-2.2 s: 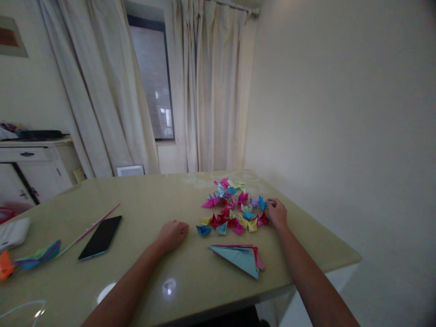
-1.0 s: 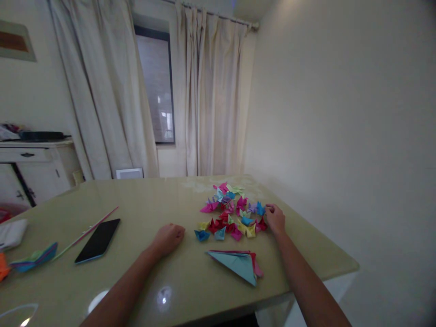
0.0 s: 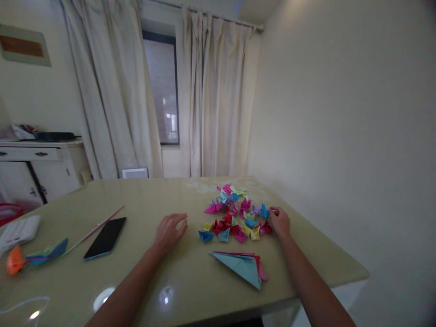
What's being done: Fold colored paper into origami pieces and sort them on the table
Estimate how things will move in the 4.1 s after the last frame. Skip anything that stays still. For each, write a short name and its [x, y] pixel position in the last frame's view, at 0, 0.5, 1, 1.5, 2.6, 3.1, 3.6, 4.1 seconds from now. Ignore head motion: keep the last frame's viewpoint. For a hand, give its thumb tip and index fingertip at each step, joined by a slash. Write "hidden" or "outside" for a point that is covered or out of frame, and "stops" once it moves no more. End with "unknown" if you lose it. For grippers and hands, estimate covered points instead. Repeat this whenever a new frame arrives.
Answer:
pile of colorful origami pieces: [234, 215] [234, 215] [234, 215] [234, 215] [229, 212] [221, 212] [217, 205] [205, 211]
light blue paper airplane: [243, 268] [243, 268] [243, 268] [249, 271] hidden hidden [204, 221] [198, 222]
left hand: [185, 221]/[186, 220] [190, 229]/[186, 208] [189, 223]/[191, 206] [242, 289]/[251, 256] unknown
right hand: [270, 210]/[269, 208] [271, 210]/[269, 208] [271, 210]/[270, 208] [271, 209]/[270, 207] [226, 191]/[228, 185] [211, 199]/[209, 198] [236, 223]/[236, 202] [220, 203]/[221, 192]

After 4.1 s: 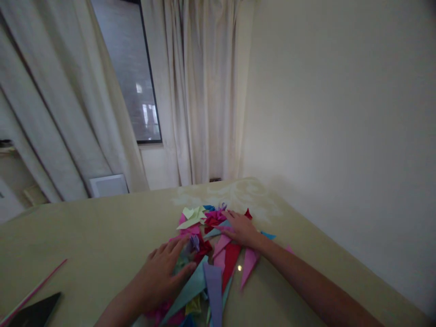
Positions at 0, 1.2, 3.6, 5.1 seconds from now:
pile of colorful origami pieces: [201, 254] [212, 253] [179, 266] [194, 252]
purple paper airplane: [214, 291] [260, 292] hidden [247, 236]
magenta paper pinwheel: hidden [155, 231] [100, 325] hidden
pale green paper pinwheel: [193, 217] [176, 210] [133, 299] [174, 289]
left hand: [192, 266]/[191, 238] [206, 214]/[204, 203] [245, 308]/[249, 260] [222, 310]/[237, 289]
right hand: [221, 231]/[221, 212] [243, 280]/[241, 236] [191, 224]/[191, 206] [228, 207]/[225, 192]

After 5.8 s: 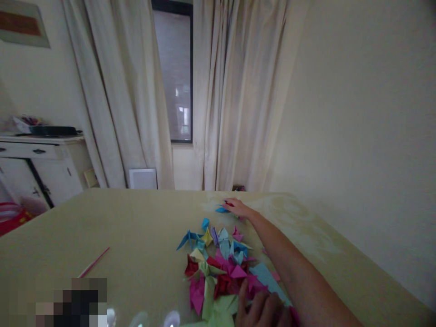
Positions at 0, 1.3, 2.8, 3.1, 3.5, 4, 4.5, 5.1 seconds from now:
pile of colorful origami pieces: [219, 268] [197, 271] hidden [213, 272] [216, 292] [198, 284] [200, 283] [191, 281]
purple paper airplane: [376, 323] [376, 323] [376, 323] [376, 323] [376, 323] [376, 323] [247, 258] [240, 254]
magenta paper pinwheel: hidden [219, 269] [261, 287] [261, 287] [275, 286] [230, 255] [215, 261] [215, 261]
pale green paper pinwheel: [218, 313] outside hidden [255, 325] [236, 243] [172, 260] stops
bright blue paper crane: [189, 240] [138, 267] [102, 321] stops
left hand: [282, 309]/[285, 309] [187, 268]/[186, 250] unknown
right hand: [222, 204]/[222, 203] [232, 259]/[228, 231] [239, 205]/[244, 199] [210, 225]/[207, 226] [269, 260]/[263, 240] [230, 274]/[231, 238] [236, 276]/[228, 235] [275, 299]/[261, 284]

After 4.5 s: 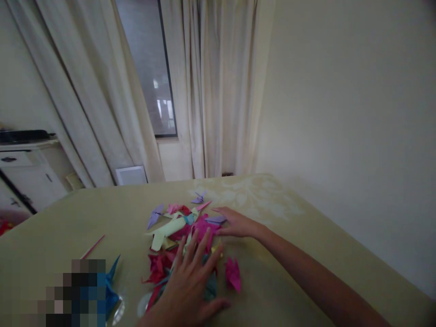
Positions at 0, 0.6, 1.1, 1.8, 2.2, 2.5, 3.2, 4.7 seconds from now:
pile of colorful origami pieces: [183, 243] [176, 244] [174, 248] [174, 244] stops
purple paper airplane: [217, 219] [219, 224] [217, 225] [240, 246] [232, 252] [242, 264] [258, 278] outside
light blue paper crane: [210, 287] [210, 289] [214, 295] [209, 293] [207, 292] [207, 292] [207, 292] [238, 294]
left hand: [225, 303]/[224, 247] [203, 251]/[213, 241] [209, 304]/[218, 274] [242, 283]/[242, 274] [258, 293]/[251, 269] [246, 287]/[248, 283] [257, 299]/[258, 310] [234, 286]/[237, 284]
right hand: [215, 238]/[210, 211] [246, 249]/[236, 241] [224, 215]/[220, 214] [248, 252]/[247, 254] [242, 259]/[245, 260] [240, 277]/[243, 265] unknown

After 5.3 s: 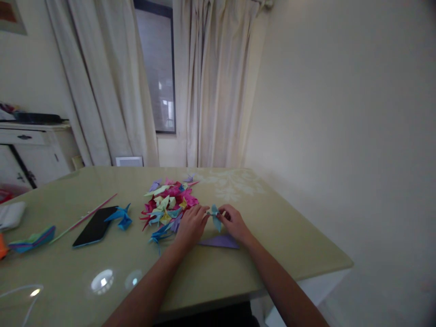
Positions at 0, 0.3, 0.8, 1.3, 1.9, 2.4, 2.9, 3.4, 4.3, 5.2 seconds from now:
light blue paper crane: [215, 216] [225, 208] [225, 203] [225, 194] stops
red paper boat: hidden hidden [190, 212] [201, 211] [218, 216] [217, 220] stops
purple paper crane: [176, 223] hidden hidden hidden [189, 219] [205, 205] [235, 194] [237, 201] stops
small magenta origami piece: hidden hidden hidden hidden hidden hidden [196, 208] [211, 193] [246, 196] [247, 196]
left hand: [206, 216]/[209, 211] [192, 220]/[192, 212] [186, 216]/[191, 208] [197, 211]/[198, 211] [188, 195]/[192, 198] [208, 180]/[209, 183] [194, 208]/[196, 206] [206, 198]/[209, 200] [190, 200]/[193, 203] [184, 208]/[188, 207]
right hand: [216, 214]/[217, 214] [226, 206]/[226, 207] [227, 200]/[226, 203] [222, 197]/[220, 192] [215, 217]/[216, 219] [208, 206]/[211, 208] [240, 196]/[239, 196] [209, 192]/[210, 198] [249, 195]/[248, 190] [205, 209]/[204, 204]

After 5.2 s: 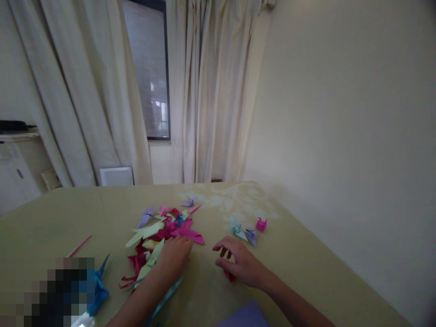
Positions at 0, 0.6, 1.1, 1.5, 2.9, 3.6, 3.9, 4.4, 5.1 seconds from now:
yellow paper boat: hidden [235, 264] [252, 259] [253, 265] [254, 264] [254, 264] [254, 264] [254, 264] hidden
magenta paper pinwheel: [187, 233] [187, 233] [187, 233] [192, 234] [231, 205] [235, 208] stops
dark pink origami piece: hidden hidden hidden hidden [186, 234] [212, 225] [243, 245] [264, 232] [257, 232]
dark red origami piece: hidden hidden hidden hidden hidden hidden hidden [181, 242] [209, 238]
left hand: [185, 256]/[191, 252] [235, 264]/[236, 265] [237, 320]/[236, 316] [186, 242]/[185, 237] [184, 239]/[185, 236] [208, 226]/[208, 228] [224, 255]/[226, 235] [180, 250]/[185, 245] [217, 248]/[219, 230]
right hand: [216, 263]/[214, 253] [239, 265]/[240, 264] [257, 259]/[257, 263] [259, 267]/[257, 262] [234, 192]/[235, 196] [223, 241]/[224, 222] [241, 251]/[239, 252] [265, 238]/[262, 237] [213, 245]/[209, 243]

